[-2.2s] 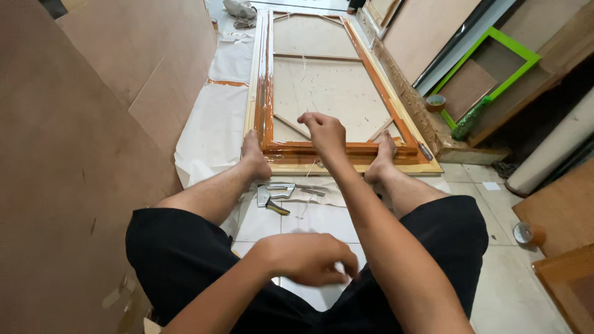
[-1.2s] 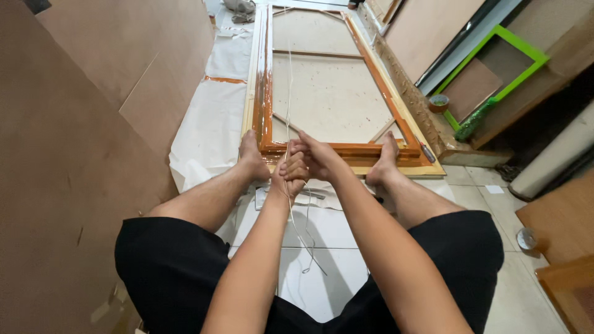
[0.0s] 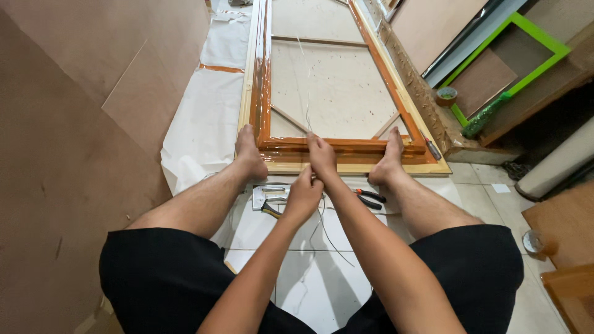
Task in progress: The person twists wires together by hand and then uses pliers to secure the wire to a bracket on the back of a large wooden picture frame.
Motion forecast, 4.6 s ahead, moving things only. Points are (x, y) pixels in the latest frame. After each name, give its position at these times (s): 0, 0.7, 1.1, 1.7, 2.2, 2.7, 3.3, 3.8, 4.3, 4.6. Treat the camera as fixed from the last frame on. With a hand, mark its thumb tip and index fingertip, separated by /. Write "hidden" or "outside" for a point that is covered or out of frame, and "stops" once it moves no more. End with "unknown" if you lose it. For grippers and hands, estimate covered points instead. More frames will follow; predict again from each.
thin silver wire strands: (310, 148) (293, 152) (274, 161) (295, 154) (303, 152) (298, 152) (306, 145) (299, 154) (321, 143) (336, 149)
left hand: (255, 134)/(257, 139) (260, 136)/(258, 137) (258, 138)/(262, 147) (269, 149)/(270, 156) (294, 164)/(294, 159) (270, 144)/(273, 147) (310, 185)/(316, 181) (303, 177)/(295, 185) (253, 137)/(256, 143) (251, 128)/(251, 134)
right hand: (305, 136)/(305, 143) (312, 138)/(307, 155) (291, 166)/(286, 173) (285, 153)/(293, 162) (296, 143)/(295, 151) (286, 160)/(294, 164) (290, 144)/(297, 148) (291, 146)/(289, 151) (323, 122)/(323, 128) (332, 127)/(332, 132)

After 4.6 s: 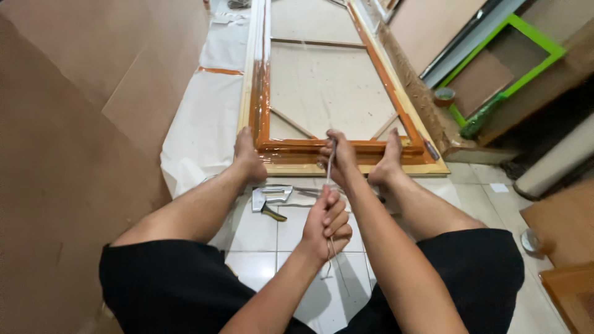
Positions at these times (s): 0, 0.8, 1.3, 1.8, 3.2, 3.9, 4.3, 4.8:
thin silver wire strands: (332, 153) (313, 146) (304, 152) (315, 146) (302, 155) (307, 154) (293, 164) (296, 165)
left hand: (247, 135)/(247, 141) (305, 179)/(303, 183) (251, 145)/(254, 149) (249, 145)/(252, 149) (300, 195)/(299, 188) (303, 189)/(304, 205) (298, 203)/(295, 223) (313, 222)/(317, 241)
right hand: (327, 132)/(327, 137) (302, 150)/(312, 151) (296, 142)/(298, 153) (304, 144)/(313, 149) (298, 148)/(292, 154) (293, 171)/(299, 163) (281, 191)/(283, 189) (289, 180)/(286, 187)

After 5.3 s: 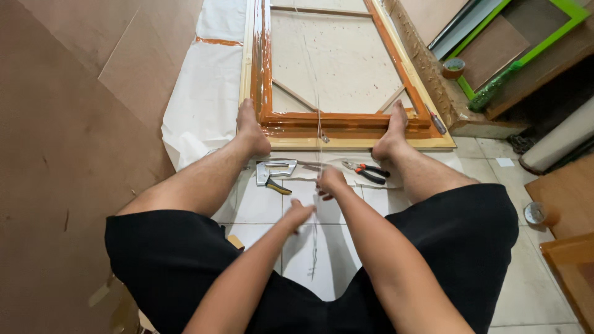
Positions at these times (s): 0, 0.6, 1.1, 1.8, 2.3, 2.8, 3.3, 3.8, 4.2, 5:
thin silver wire strands: (320, 148) (312, 147) (328, 122) (368, 75) outside stops
pliers with black and orange handles: (366, 171) (366, 171) (366, 171) (366, 171) (358, 171) (388, 94) outside outside outside outside
left hand: (330, 204)/(302, 199) (279, 131)/(277, 133) (324, 103)/(310, 97) (382, 92)/(365, 79) (387, 132)/(375, 122) (368, 25)/(357, 21) outside outside outside outside
right hand: (310, 183)/(311, 188) (306, 178)/(306, 181) (321, 131)/(327, 132) (374, 104)/(373, 102) (366, 184)/(363, 177) (390, 75)/(395, 92) outside outside outside outside

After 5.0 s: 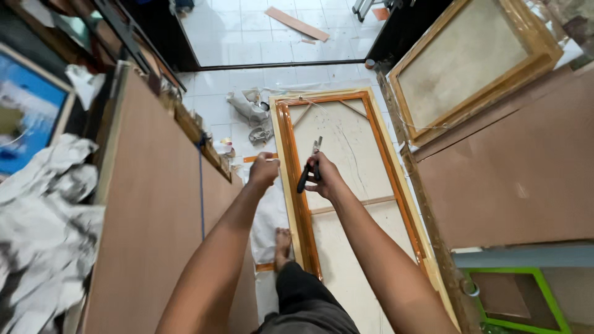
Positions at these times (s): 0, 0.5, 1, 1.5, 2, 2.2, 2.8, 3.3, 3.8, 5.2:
thin silver wire strands: (345, 144) (345, 144) (345, 144) (345, 144) (345, 144) (345, 144) (308, 146) (273, 147) (270, 146) (267, 151)
pliers with black and orange handles: (311, 165) (306, 102) (304, 91) (307, 113) (312, 109) (319, 111) (306, 122) (305, 110) (301, 115) (301, 114)
left hand: (280, 167)/(274, 161) (278, 86)/(273, 86) (282, 68)/(280, 72) (279, 100)/(278, 103) (292, 107)/(294, 107) (300, 109)/(302, 108) (307, 105)/(306, 108) (298, 104)/(296, 108) stops
right hand: (309, 159)/(310, 167) (302, 84)/(302, 91) (301, 71)/(301, 78) (307, 98)/(306, 104) (305, 103)/(308, 109) (313, 107)/(316, 112) (305, 113)/(304, 116) (301, 104)/(301, 107) stops

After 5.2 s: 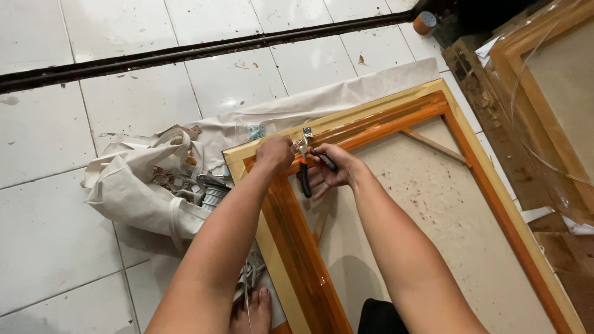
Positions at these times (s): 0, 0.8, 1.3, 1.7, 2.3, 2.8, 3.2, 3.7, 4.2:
thin silver wire strands: (245, 278) (248, 283) (247, 282) (249, 281) (250, 283) (251, 286) (266, 264) (275, 253) (287, 257)
pliers with black and orange handles: (307, 161) (324, 157) (316, 164) (315, 158) (313, 160) (312, 157) (314, 172) (313, 176) (309, 185)
left hand: (300, 149)/(299, 154) (300, 160)/(299, 159) (297, 152)/(296, 154) (301, 152)/(298, 153) (300, 153)/(297, 158) (301, 154)/(299, 159) (304, 157)/(307, 160) (305, 161)/(313, 161) (309, 159)/(315, 161)
right hand: (311, 154)/(315, 164) (322, 153)/(327, 162) (317, 156)/(323, 165) (314, 149)/(319, 160) (315, 152)/(320, 164) (309, 147)/(317, 160) (317, 164)/(324, 177) (311, 168)/(314, 184) (306, 176)/(311, 191)

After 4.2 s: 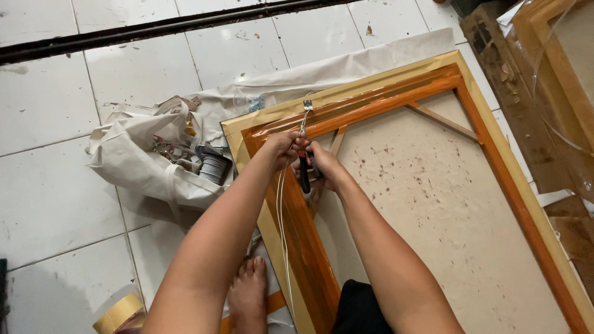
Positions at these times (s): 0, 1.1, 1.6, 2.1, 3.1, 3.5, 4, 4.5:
thin silver wire strands: (282, 232) (300, 233) (341, 241) (331, 240) (326, 244) (332, 243) (333, 244) (345, 235)
pliers with black and orange handles: (305, 160) (321, 138) (327, 133) (332, 151) (327, 139) (322, 132) (324, 134) (313, 150)
left hand: (306, 134)/(312, 135) (317, 131)/(319, 134) (327, 135)/(333, 139) (320, 139)/(326, 139) (315, 141)/(320, 146) (314, 143)/(321, 150) (316, 146)/(323, 154) (295, 137)/(301, 143)
right hand: (303, 150)/(308, 166) (319, 148)/(326, 166) (320, 141)/(341, 136) (313, 141)/(322, 156) (311, 145)/(333, 150) (314, 147)/(331, 137) (311, 145)/(336, 154) (311, 137)/(307, 151)

